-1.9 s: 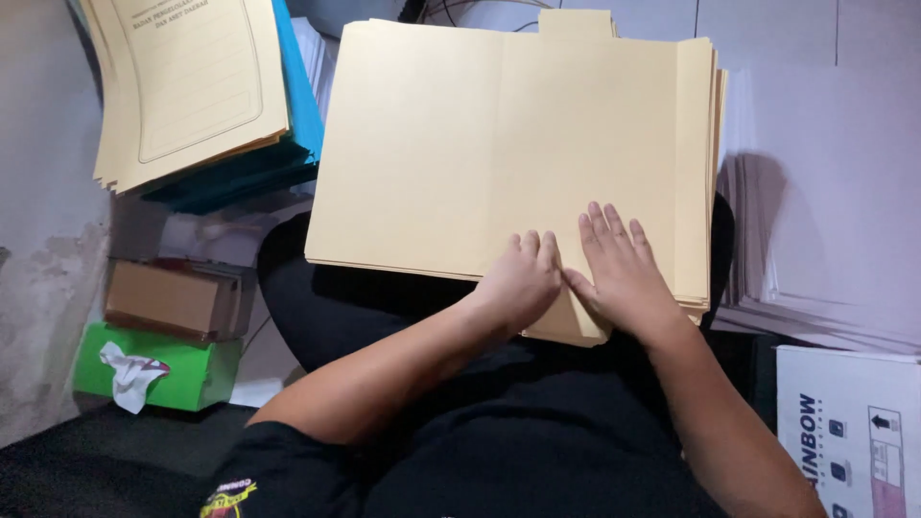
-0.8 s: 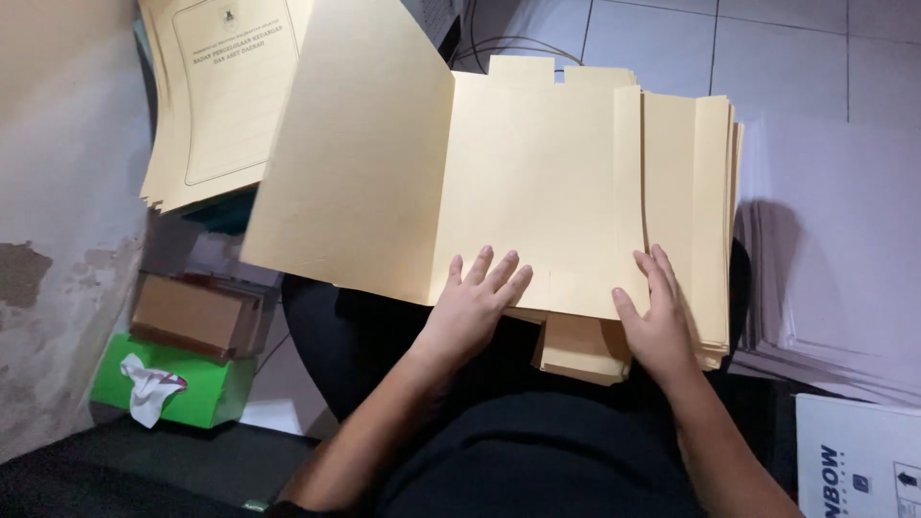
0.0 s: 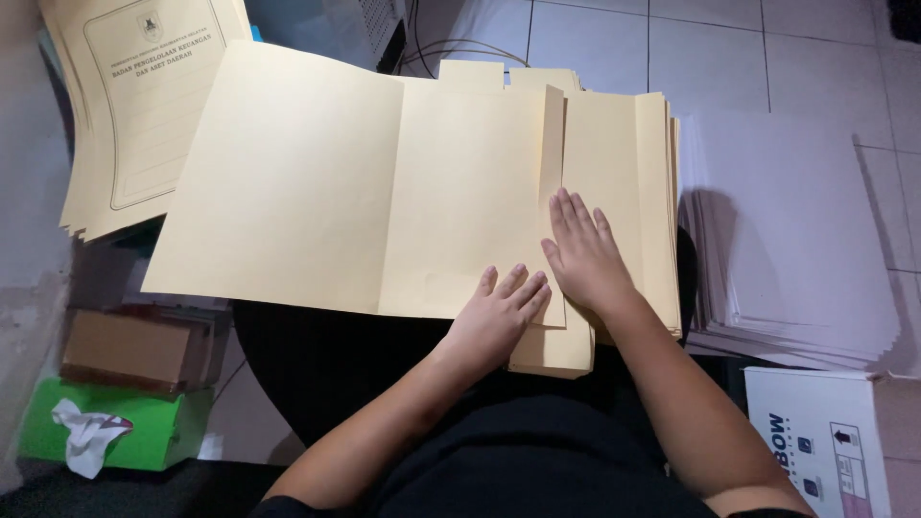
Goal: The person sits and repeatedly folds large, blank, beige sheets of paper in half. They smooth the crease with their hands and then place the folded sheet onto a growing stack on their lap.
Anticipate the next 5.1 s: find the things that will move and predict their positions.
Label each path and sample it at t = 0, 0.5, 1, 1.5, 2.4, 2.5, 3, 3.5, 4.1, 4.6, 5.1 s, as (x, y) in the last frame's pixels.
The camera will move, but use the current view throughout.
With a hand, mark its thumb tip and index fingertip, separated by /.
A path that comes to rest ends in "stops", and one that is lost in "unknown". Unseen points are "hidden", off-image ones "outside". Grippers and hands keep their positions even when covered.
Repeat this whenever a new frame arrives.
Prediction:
beige paper folder: (391, 194) (392, 193) (389, 197) (389, 195) (389, 192) (389, 197) (390, 197) (501, 227) (501, 209) (499, 214) (498, 215)
left hand: (513, 323)/(548, 289) (515, 322)/(547, 287) (513, 318)/(545, 287) (514, 320)/(545, 285) (511, 318)/(544, 285) (511, 318)/(544, 285) (508, 320)/(543, 281) (491, 344)/(558, 330) (370, 160)/(362, 143) (476, 204)/(469, 171) (422, 174)/(384, 150)
right hand: (543, 246)/(553, 209) (547, 270)/(551, 228) (536, 182)/(550, 150) (534, 195)/(548, 163) (537, 242)/(549, 203) (535, 223)/(548, 187) (536, 138)/(550, 110) (673, 204)/(653, 180) (615, 220)/(638, 193) (516, 234)/(527, 197) (557, 177)/(582, 147)

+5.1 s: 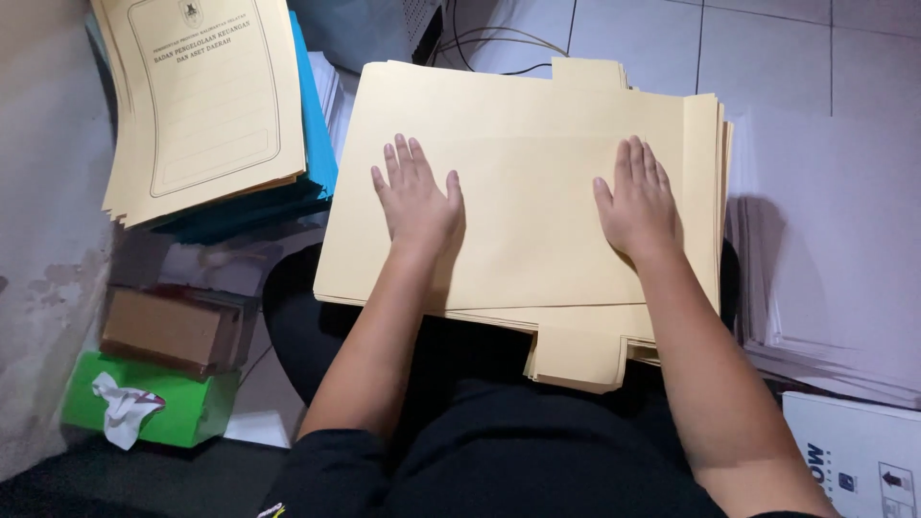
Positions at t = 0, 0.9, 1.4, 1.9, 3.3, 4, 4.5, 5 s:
beige paper folder: (530, 220) (534, 221) (539, 223) (540, 224) (546, 224) (530, 227) (597, 216) (356, 118)
left hand: (454, 175)/(415, 148) (489, 168)/(455, 138) (488, 168)/(451, 139) (476, 167)/(455, 136) (454, 161)/(433, 129) (462, 252)/(436, 214) (499, 337)/(498, 274) (249, 219)/(254, 208)
right hand: (595, 182)/(623, 151) (575, 162)/(600, 129) (619, 219)/(643, 184) (493, 172)/(498, 133) (620, 181)/(645, 149) (622, 273)/(665, 242) (723, 251)/(734, 205) (452, 201)/(465, 162)

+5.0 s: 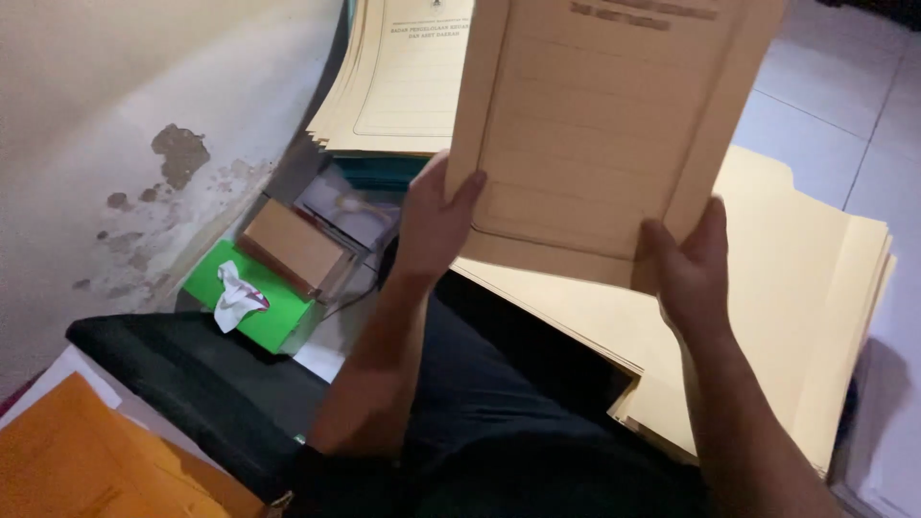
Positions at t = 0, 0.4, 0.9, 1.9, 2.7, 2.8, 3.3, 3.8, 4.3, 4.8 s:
beige paper folder: (597, 122) (452, 50) (451, 67) (419, 80) stops
beige paper folder: (648, 324) (648, 324) (648, 324) (648, 324) (648, 324) (648, 324) (648, 324) (648, 324) (715, 245) (720, 235)
left hand: (479, 171)/(479, 164) (369, 76)/(346, 67) (336, 25)/(354, 65) (493, 125)/(503, 107) (765, 301)/(788, 284) (771, 299)/(793, 281) (758, 294)/(780, 275) (709, 378)/(747, 350) (627, 382)/(662, 335) (636, 380)/(662, 336)
right hand: (652, 218)/(673, 190) (507, 106)/(518, 58) (526, 37)/(520, 55) (648, 205)/(630, 192) (854, 406)/(852, 398) (854, 406)/(852, 400) (789, 371)/(840, 364) (769, 382)/(796, 367) (668, 437)/(687, 370) (683, 430)/(687, 393)

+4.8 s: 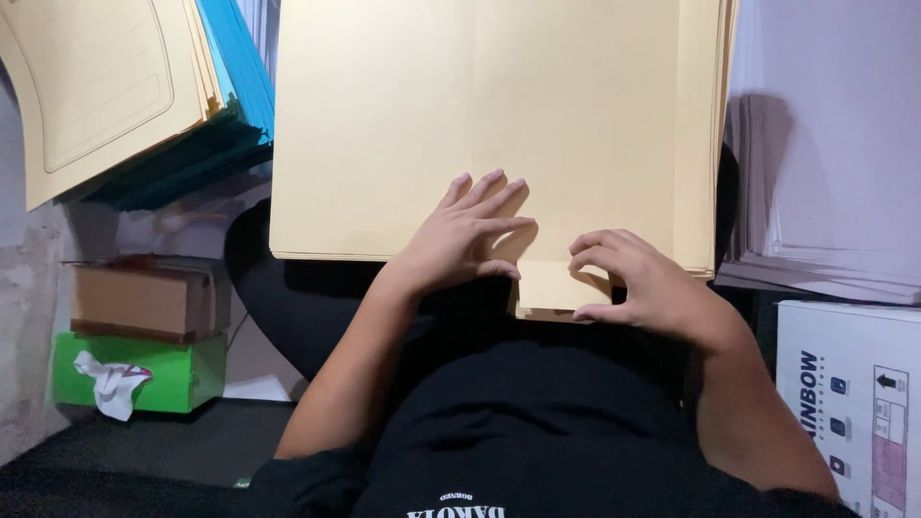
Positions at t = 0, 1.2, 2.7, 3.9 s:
beige paper folder: (482, 115) (480, 117) (480, 109) (366, 125)
left hand: (518, 285)/(530, 224) (521, 225)/(527, 178) (556, 228)/(594, 207) (515, 256)/(543, 210)
right hand: (574, 318)/(569, 277) (525, 230)/(540, 178) (768, 212)/(736, 213) (558, 237)/(549, 212)

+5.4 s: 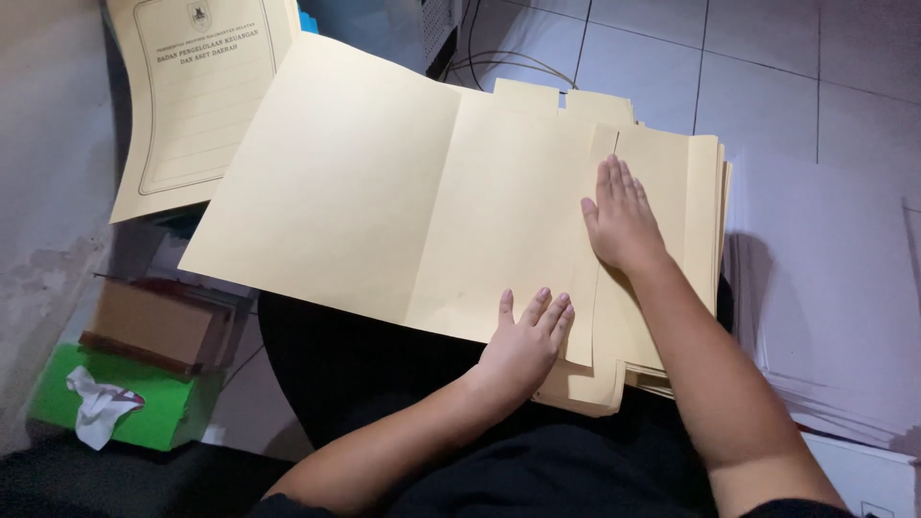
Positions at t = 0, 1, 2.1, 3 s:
beige paper folder: (432, 209) (432, 210) (625, 268) (577, 228)
left hand: (542, 345)/(569, 311) (541, 346)/(569, 309) (444, 272)/(448, 255) (530, 206)/(525, 172)
right hand: (584, 201)/(602, 171) (582, 189)/(603, 155) (786, 282)/(800, 284) (539, 245)/(538, 207)

